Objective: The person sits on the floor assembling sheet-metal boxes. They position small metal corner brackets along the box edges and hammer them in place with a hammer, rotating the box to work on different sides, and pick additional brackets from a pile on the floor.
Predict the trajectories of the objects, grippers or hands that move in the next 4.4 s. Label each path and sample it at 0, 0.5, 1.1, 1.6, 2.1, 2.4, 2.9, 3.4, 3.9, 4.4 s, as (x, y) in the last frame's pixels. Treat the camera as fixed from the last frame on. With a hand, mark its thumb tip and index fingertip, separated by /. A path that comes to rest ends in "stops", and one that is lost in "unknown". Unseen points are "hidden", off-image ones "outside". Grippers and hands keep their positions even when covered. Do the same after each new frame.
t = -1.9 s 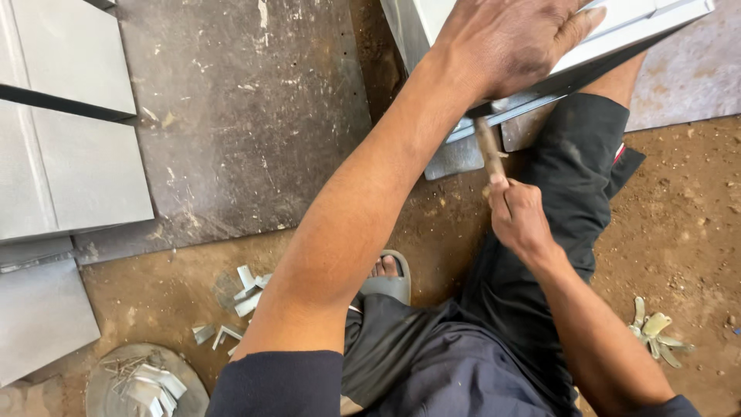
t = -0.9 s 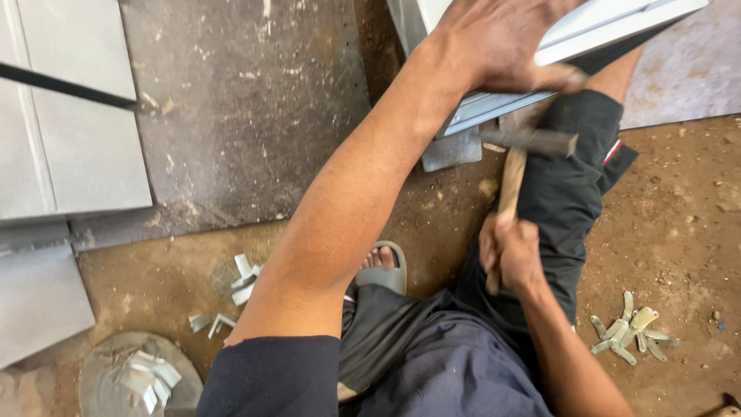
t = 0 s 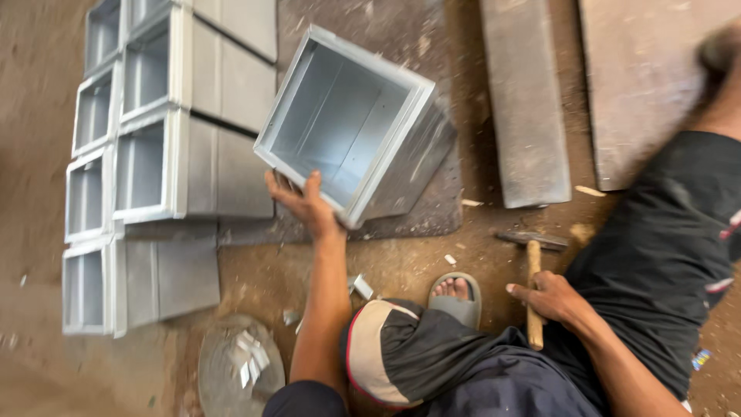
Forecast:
open sheet-metal box: (353, 127) (328, 128) (322, 158) (322, 158) (322, 158) (322, 158) (320, 127) (320, 120) (323, 123) (327, 123)
wooden-handled hammer: (534, 278) (537, 275) (559, 271) (563, 267) (534, 268) (534, 268) (534, 268) (534, 268) (530, 267) (506, 202)
L-shaped metal corner bracket: hidden (325, 272) (325, 272) (306, 267) (453, 233) (485, 223) (444, 129) (425, 142) stops
left hand: (312, 175)/(283, 163) (348, 192)/(319, 192) (272, 238)/(268, 236) (311, 275)/(307, 276) (431, 244)/(431, 242) (468, 237)/(464, 236) (417, 163)/(408, 108) (422, 171)/(429, 118) (417, 163)/(430, 124) (417, 164)/(429, 123)
right hand: (512, 290)/(536, 305) (515, 285)/(539, 297) (544, 286)/(571, 302) (546, 282)/(582, 289) (478, 241)/(473, 229) (493, 230)/(488, 216) (450, 134)/(454, 120) (430, 132)/(433, 126) (517, 259)/(532, 262) (513, 206)/(504, 234)

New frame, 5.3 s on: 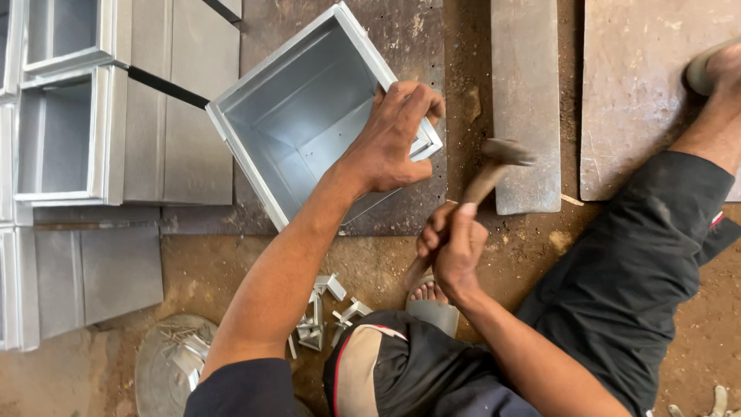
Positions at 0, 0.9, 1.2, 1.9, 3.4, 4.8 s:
open sheet-metal box: (322, 122) (314, 124) (307, 126) (348, 187) (456, 77) (491, 101)
wooden-handled hammer: (469, 203) (460, 194) (495, 269) (521, 304) (521, 304) (535, 281)
left hand: (418, 164)/(431, 117) (422, 158)/(435, 111) (420, 157)/(430, 109) (481, 215)/(507, 176) (518, 124)/(606, 67) (683, 84)/(633, 90)
right hand: (462, 204)/(440, 231) (452, 197)/(436, 229) (485, 270)/(487, 297) (482, 207)/(489, 205) (551, 180)/(555, 166) (526, 315)/(547, 316)

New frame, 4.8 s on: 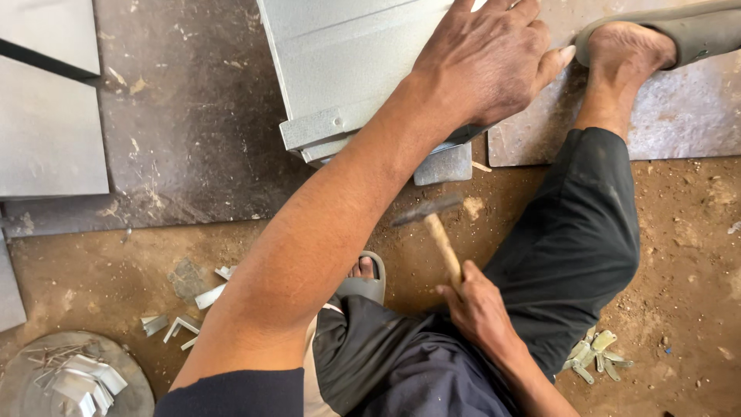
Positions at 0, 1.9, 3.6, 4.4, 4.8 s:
open sheet-metal box: (388, 64) (389, 80) (393, 76) (396, 77) (388, 63)
wooden-handled hammer: (446, 249) (481, 179) (474, 180) (477, 177) (471, 176)
left hand: (562, 52)/(522, 57) (566, 47)/(523, 52) (569, 44)/(533, 40) (565, 43)/(530, 46) (571, 42)/(541, 31)
right hand: (439, 281)/(457, 280) (476, 195)/(480, 214) (477, 197)/(481, 218) (480, 195)/(485, 216) (474, 205)/(484, 230)

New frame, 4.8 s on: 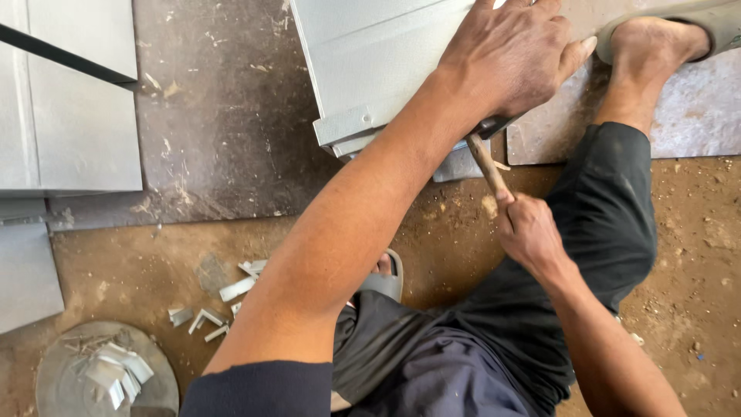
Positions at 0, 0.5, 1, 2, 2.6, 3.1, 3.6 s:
open sheet-metal box: (411, 64) (404, 59) (398, 54) (496, 66) (580, 65) (567, 67) (562, 67)
wooden-handled hammer: (492, 174) (443, 259) (443, 259) (443, 259) (443, 259) (439, 259) (436, 223)
left hand: (595, 37)/(564, 28) (574, 56)/(542, 53) unknown
right hand: (495, 203)/(505, 228) (462, 233)/(477, 222) (515, 123)/(526, 119) (558, 123)/(554, 112) (520, 171)/(511, 173) (428, 267)/(441, 276) (416, 225)/(432, 245)

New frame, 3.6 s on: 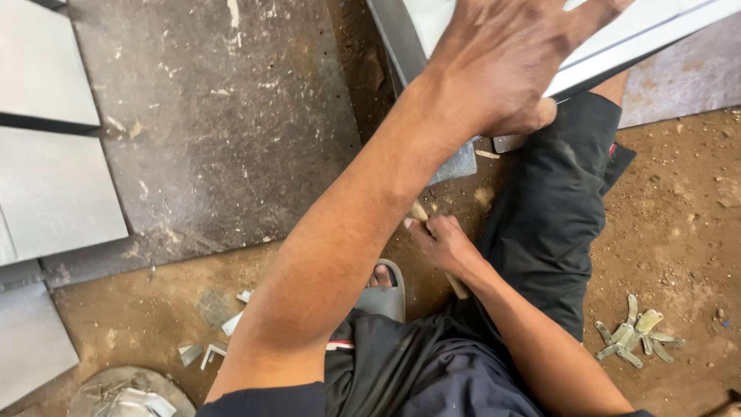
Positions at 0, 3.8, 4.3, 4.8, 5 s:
open sheet-metal box: (533, 46) (535, 47) (535, 55) (535, 60) (534, 62)
wooden-handled hammer: (426, 226) (492, 172) (489, 170) (497, 177) (513, 178)
left hand: (515, 79)/outside (608, 21)/(594, 4) (604, 22)/(585, 14) unknown
right hand: (407, 229)/(426, 246) (492, 194)/(490, 208) (494, 192)/(497, 214) (496, 196)/(490, 209) (501, 192)/(494, 209)

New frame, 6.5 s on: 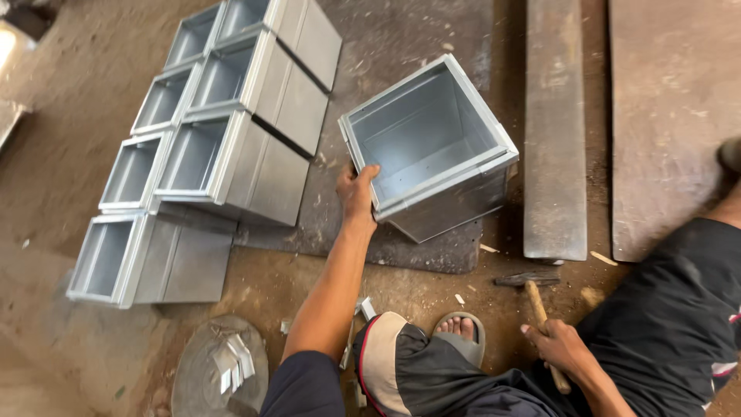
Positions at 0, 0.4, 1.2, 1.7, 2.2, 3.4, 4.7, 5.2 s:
open sheet-metal box: (431, 145) (415, 144) (597, 259) (597, 259) (597, 259) (597, 259) (597, 259) (440, 157)
wooden-handled hammer: (540, 315) (540, 320) (544, 329) stops
flat curved metal tab: hidden hidden outside outside (554, 333) (529, 314) (491, 256) (500, 190)
left hand: (377, 165)/(367, 151) (388, 210)/(382, 181) (438, 279)/(440, 258) (446, 318)/(459, 304) (540, 328)/(515, 341) (513, 297)/(497, 316) (322, 211)/(337, 195) (378, 159)/(367, 128)
right hand: (523, 326)/(541, 349) (534, 333)/(560, 346) outside outside (553, 339)/(561, 355) outside (506, 256)/(500, 255) (513, 196)/(507, 196)

